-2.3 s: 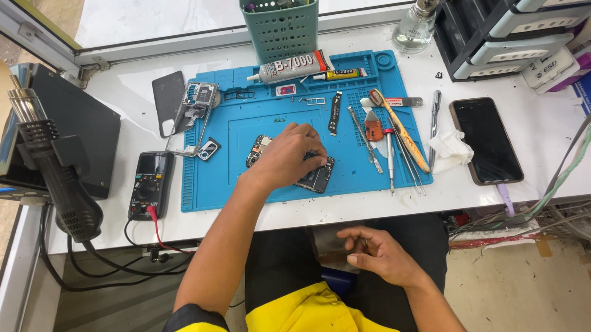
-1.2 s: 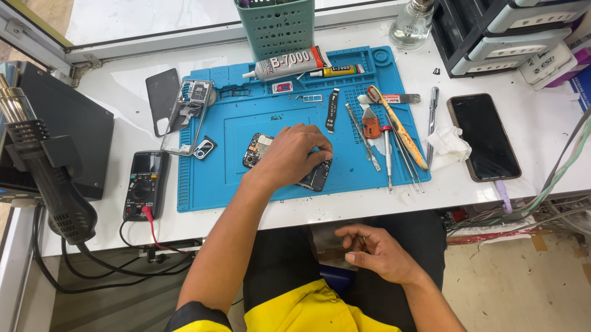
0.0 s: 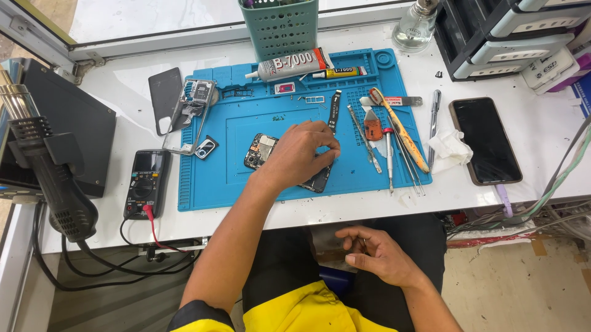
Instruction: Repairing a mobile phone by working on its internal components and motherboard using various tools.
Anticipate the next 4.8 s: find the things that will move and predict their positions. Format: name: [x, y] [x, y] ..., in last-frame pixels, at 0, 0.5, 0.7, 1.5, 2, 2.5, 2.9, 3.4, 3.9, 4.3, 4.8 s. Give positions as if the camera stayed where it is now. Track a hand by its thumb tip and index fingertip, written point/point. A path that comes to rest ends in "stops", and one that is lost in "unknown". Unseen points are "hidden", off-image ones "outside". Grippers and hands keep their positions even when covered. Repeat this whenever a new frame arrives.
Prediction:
left hand: [338, 153]/[338, 153] [341, 144]/[341, 143] [328, 127]/[335, 118] [316, 142]/[309, 131] [319, 142]/[323, 137] [317, 148]/[317, 141] [319, 147]/[321, 142] [324, 148]/[324, 145] [327, 150]/[326, 148] stops
right hand: [346, 256]/[336, 237] [346, 255]/[336, 237] [346, 255]/[335, 237] [345, 255]/[334, 236] [347, 256]/[336, 237] [352, 254]/[340, 235] [353, 252]/[340, 234] [390, 227]/[369, 212] [274, 37]/[276, 5] outside outside

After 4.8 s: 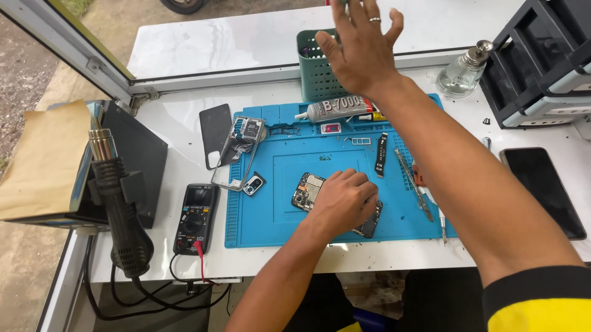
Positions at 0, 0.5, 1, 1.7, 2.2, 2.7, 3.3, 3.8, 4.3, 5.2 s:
syringe with mint-green plunger: [363, 38] [412, 48] [463, 138] [434, 174] [424, 157] [425, 163] [420, 161] stops
left hand: [375, 195]/[371, 196] [375, 196]/[374, 192] [371, 187]/[371, 186] [371, 192]/[366, 193] [367, 189]/[364, 190] stops
right hand: [319, 36]/outside [417, 38]/outside [464, 119]/[493, 102] [440, 150]/[430, 137] [477, 116]/[436, 155] [482, 126]/[447, 162] [468, 123]/[440, 156] stops

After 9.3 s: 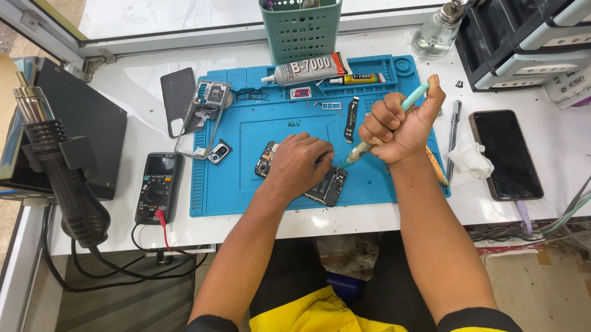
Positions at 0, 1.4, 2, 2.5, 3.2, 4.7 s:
syringe with mint-green plunger: [386, 124] [430, 69] outside stops
right hand: [435, 81]/[404, 119] [418, 71]/[445, 62] outside [352, 129]/[346, 120] [327, 202]/[343, 152] [327, 197]/[340, 168]

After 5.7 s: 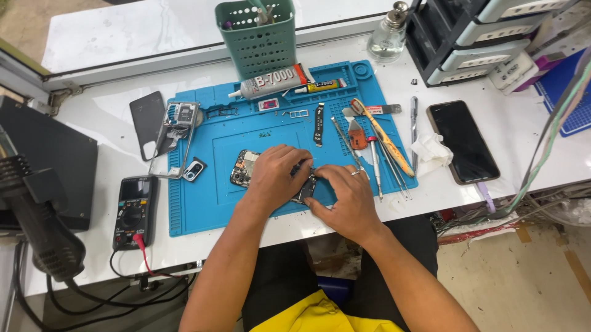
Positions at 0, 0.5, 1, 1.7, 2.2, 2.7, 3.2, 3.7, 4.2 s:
left hand: [313, 159]/[312, 158] [313, 160]/[312, 159] [314, 160]/[313, 158] [313, 158]/[311, 157] [308, 154]/[307, 153] [299, 149]/[302, 148] [315, 157]/[317, 156] [317, 165]/[314, 153] [318, 166]/[316, 155]
right hand: [305, 199]/[314, 173] [309, 196]/[315, 173] [310, 194]/[316, 179] [313, 193]/[318, 180] [328, 191]/[319, 178] [337, 192]/[321, 177] [332, 171]/[331, 156] [324, 167]/[326, 149] [322, 162]/[325, 149]

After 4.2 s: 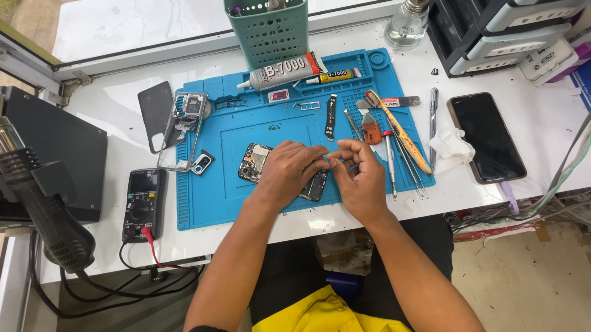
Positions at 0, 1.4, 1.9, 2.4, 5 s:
left hand: [330, 162]/[328, 150] [257, 121]/[263, 122] [258, 122]/[263, 122] [259, 122]/[263, 123] [320, 149]/[322, 150]
right hand: [334, 158]/[338, 144] [334, 165]/[335, 157] [333, 167]/[333, 160] [340, 169]/[336, 162] unknown

